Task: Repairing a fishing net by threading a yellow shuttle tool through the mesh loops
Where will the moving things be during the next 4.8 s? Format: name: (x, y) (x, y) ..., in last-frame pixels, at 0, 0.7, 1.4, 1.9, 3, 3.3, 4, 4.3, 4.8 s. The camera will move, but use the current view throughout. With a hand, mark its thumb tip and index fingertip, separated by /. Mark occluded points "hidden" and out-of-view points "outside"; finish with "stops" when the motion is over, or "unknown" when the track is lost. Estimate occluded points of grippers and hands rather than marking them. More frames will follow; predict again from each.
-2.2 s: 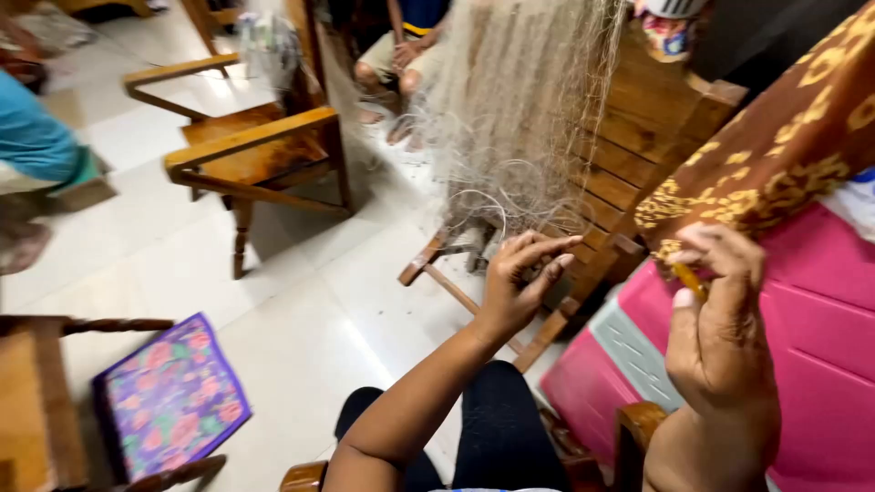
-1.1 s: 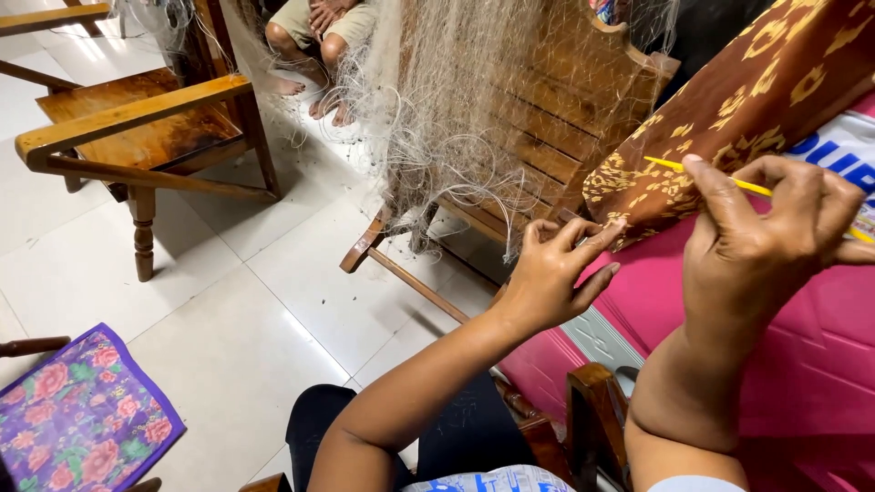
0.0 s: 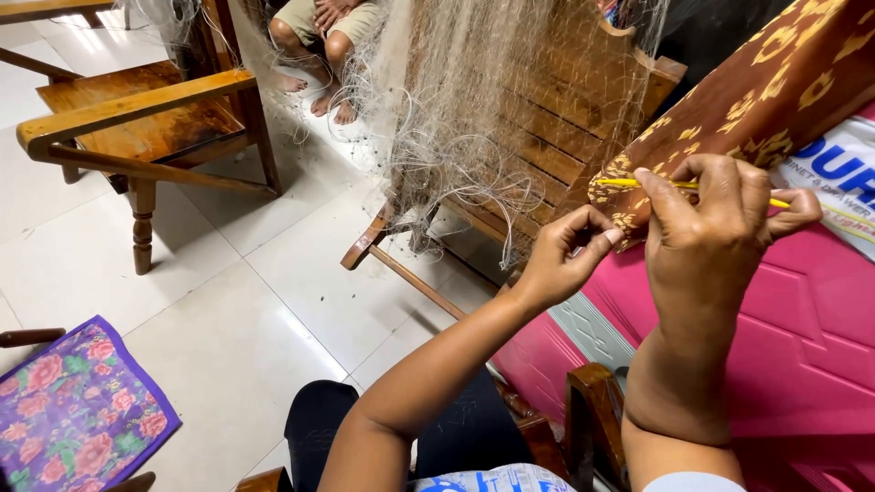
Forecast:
yellow netting shuttle: (690, 189) (701, 193) (544, 215) (559, 239) (442, 454) (531, 260) (497, 213) (476, 220) (624, 275)
translucent fishing net: (485, 109) (487, 112) (481, 109) (462, 121) (480, 99) (488, 91) (486, 83) (494, 77) (492, 69)
left hand: (619, 233)/(612, 242) (622, 241)/(622, 235) (569, 241)/(573, 232) (569, 254)/(569, 245) (495, 219)/(498, 225) (461, 207)/(465, 211) (432, 206)/(436, 208) (443, 212)/(447, 215) (428, 205)/(423, 205)
right hand: (654, 175)/(639, 176) (659, 179)/(648, 184) (553, 211)/(552, 205) (564, 216)/(556, 214) (450, 412)/(430, 420) (541, 267)/(540, 258) (519, 222)/(502, 212) (486, 226)/(482, 212) (605, 276)/(620, 267)

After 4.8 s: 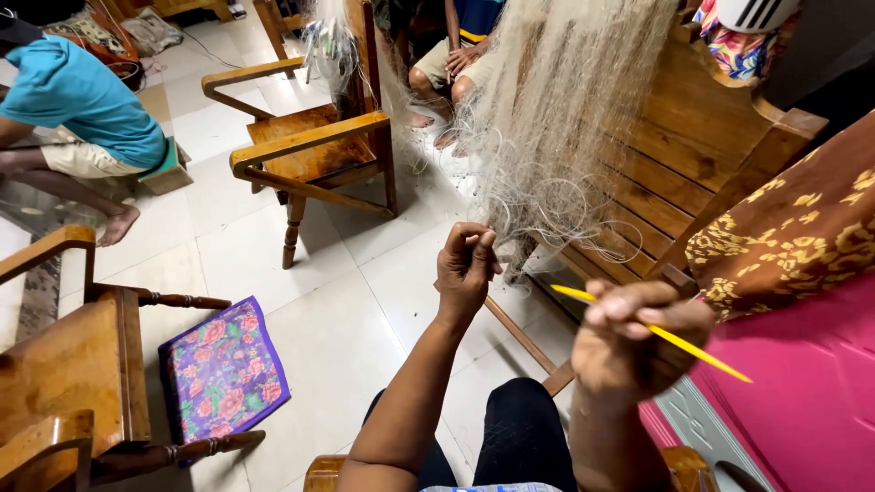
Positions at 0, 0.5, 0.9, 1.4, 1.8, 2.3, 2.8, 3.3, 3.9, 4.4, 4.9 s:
yellow netting shuttle: (651, 329) (467, 318) (409, 324) (400, 339) (403, 357) (429, 375) (440, 381) (441, 385) (449, 396) (447, 392) (516, 373)
translucent fishing net: (563, 123) (564, 128) (572, 134) (570, 141) (572, 137) (575, 134) (583, 129) (589, 128) (585, 127) (583, 129) (588, 121)
left hand: (491, 239)/(488, 239) (490, 236)/(496, 242) (487, 244)/(478, 230) (488, 243)/(477, 228) (488, 245)/(476, 228) (495, 230)/(498, 232) (498, 245)/(498, 239) (497, 244)/(500, 241) (504, 247)/(500, 227) (494, 249)/(499, 232) (500, 236)/(515, 250)
right hand: (629, 327)/(650, 321) (455, 318)/(457, 272) (412, 317)/(417, 273) (401, 321)/(407, 281) (402, 336)/(403, 296) (425, 347)/(423, 305) (432, 362)/(431, 318) (431, 368)/(432, 326) (439, 372)/(439, 327) (433, 371)/(438, 325) (484, 386)/(495, 303)

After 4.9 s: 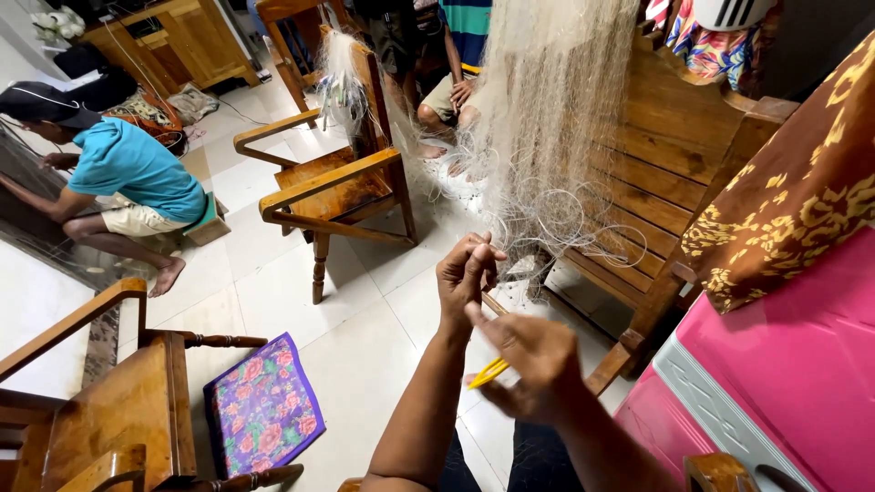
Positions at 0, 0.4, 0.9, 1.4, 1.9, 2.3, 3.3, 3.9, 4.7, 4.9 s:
yellow netting shuttle: (494, 369) (566, 229) (538, 235) (493, 252) (551, 274) (483, 347) (513, 341) (541, 245) (539, 326) (583, 305)
left hand: (485, 247)/(500, 259) (479, 245)/(505, 258) (473, 245)/(508, 256) (477, 247)/(503, 260) (474, 244)/(505, 253) (472, 244)/(505, 254) (489, 260)/(493, 263) (473, 256)/(479, 259) (490, 263)/(491, 271) (496, 268)/(498, 268)
right hand: (464, 383)/(472, 305) (545, 223)/(537, 220) (514, 232)/(516, 225) (480, 270)/(472, 271) (534, 279)/(540, 249) (472, 343)/(453, 323) (461, 354)/(459, 331) (513, 246)/(522, 231) (545, 346)/(555, 346) (594, 297)/(592, 296)

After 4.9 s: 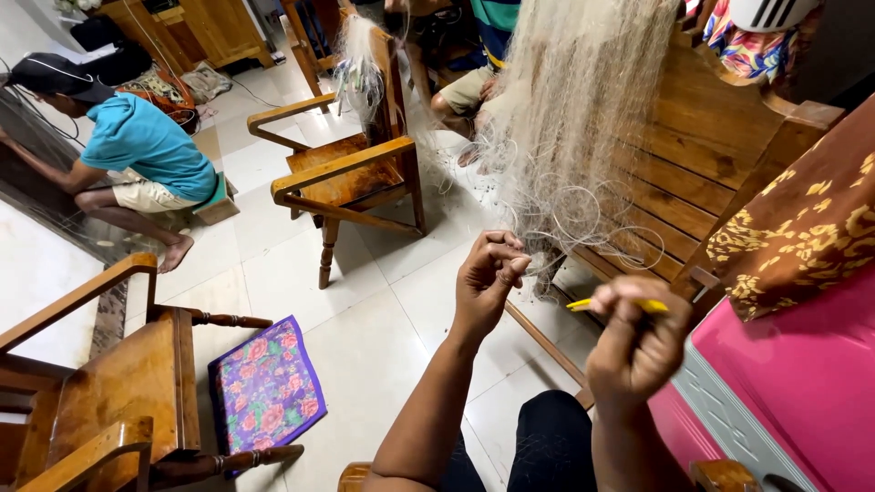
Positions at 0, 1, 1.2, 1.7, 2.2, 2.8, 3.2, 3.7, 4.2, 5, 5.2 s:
yellow netting shuttle: (618, 305) (671, 379) (699, 396) (666, 361) (566, 284) (592, 292) (601, 297) (593, 299) (568, 299) stops
left hand: (523, 262)/(525, 263) (509, 234)/(506, 233) (503, 237)/(503, 236) (480, 233)/(480, 230) (478, 246)/(489, 235) (505, 251)/(500, 216) (496, 249)/(497, 239) (470, 238)/(472, 236) (453, 231)/(456, 229) (437, 234)/(442, 228) (436, 232)/(441, 227)
right hand: (631, 298)/(629, 296) (742, 422)/(731, 438) (732, 424)/(714, 430) (649, 360)/(667, 357) (543, 262)/(542, 248) (569, 276)/(562, 263) (573, 279)/(567, 269) (564, 280)/(560, 268) (533, 282)/(538, 266) (521, 292)/(544, 262) (520, 293)/(543, 263)

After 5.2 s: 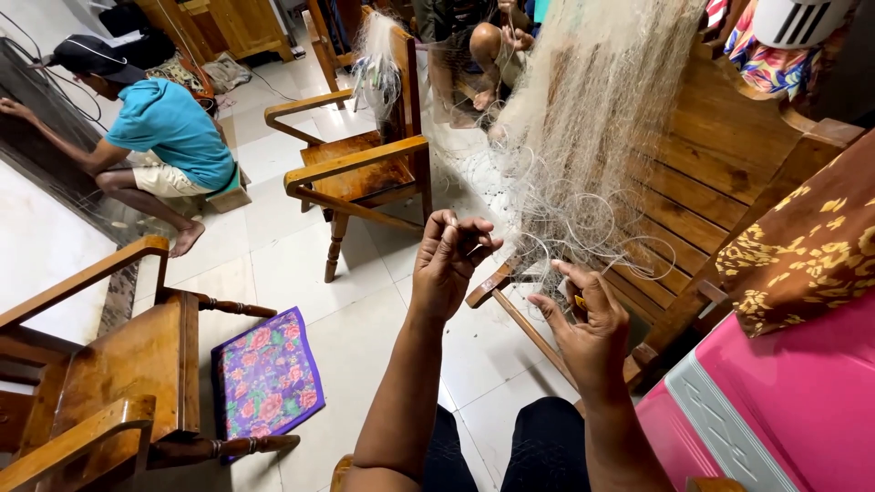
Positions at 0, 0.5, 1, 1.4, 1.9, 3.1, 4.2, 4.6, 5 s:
yellow netting shuttle: (580, 301) (580, 301) (579, 300) (586, 301) (588, 303) (576, 302) (564, 240) (488, 172) (484, 204)
translucent fishing net: (597, 134) (596, 133) (596, 132) (603, 134) (602, 134) (574, 136) (570, 140) (575, 138) (577, 141)
left hand: (450, 228)/(455, 223) (453, 231)/(458, 227) (454, 240)/(462, 238) (502, 235)/(491, 201) (504, 229)/(499, 228) (471, 255)/(470, 247) (449, 249)/(456, 245) (455, 251)/(463, 248) (462, 255)/(468, 251)
right hand: (529, 292)/(554, 263) (533, 291)/(556, 264) (532, 290)/(555, 261) (540, 290)/(562, 264) (543, 289)/(565, 266) (535, 290)/(552, 267) (541, 239)/(501, 215) (466, 211)/(469, 225) (475, 240)/(457, 249)

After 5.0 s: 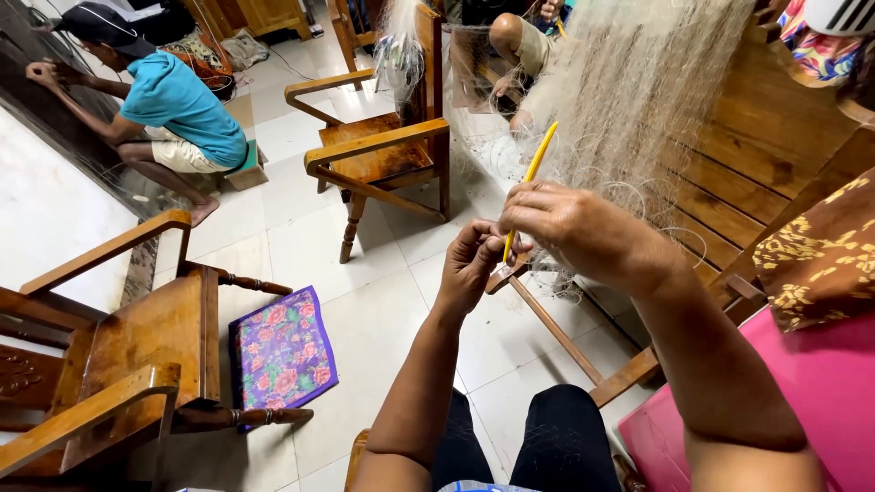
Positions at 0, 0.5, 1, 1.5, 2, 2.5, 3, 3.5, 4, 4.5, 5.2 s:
yellow netting shuttle: (529, 184) (459, 283) (403, 370) (433, 331) (510, 203) (586, 236) (543, 219) (674, 196) (577, 198) (571, 190) (595, 156)
translucent fishing net: (629, 123) (631, 121) (639, 134) (643, 131) (635, 108) (637, 122) (643, 122) (641, 116) (644, 116) (643, 123) (646, 117)
left hand: (500, 236)/(506, 233) (475, 229)/(480, 231) (483, 229)/(486, 233) (479, 215)/(469, 221) (486, 208)/(494, 222) (500, 205)/(515, 230) (517, 208)/(535, 237) (513, 204)/(509, 237) (507, 206)/(511, 235) (495, 210)/(507, 229) (499, 206)/(512, 227)
right hand: (518, 221)/(499, 230) (432, 339)/(436, 342) (379, 461)/(347, 465) (479, 319)/(438, 318) (530, 202)/(520, 190) (542, 221)/(540, 222) (527, 217)/(537, 215) (685, 191)/(701, 187) (558, 204)/(542, 206) (544, 192)/(533, 193) (569, 152)/(556, 157)

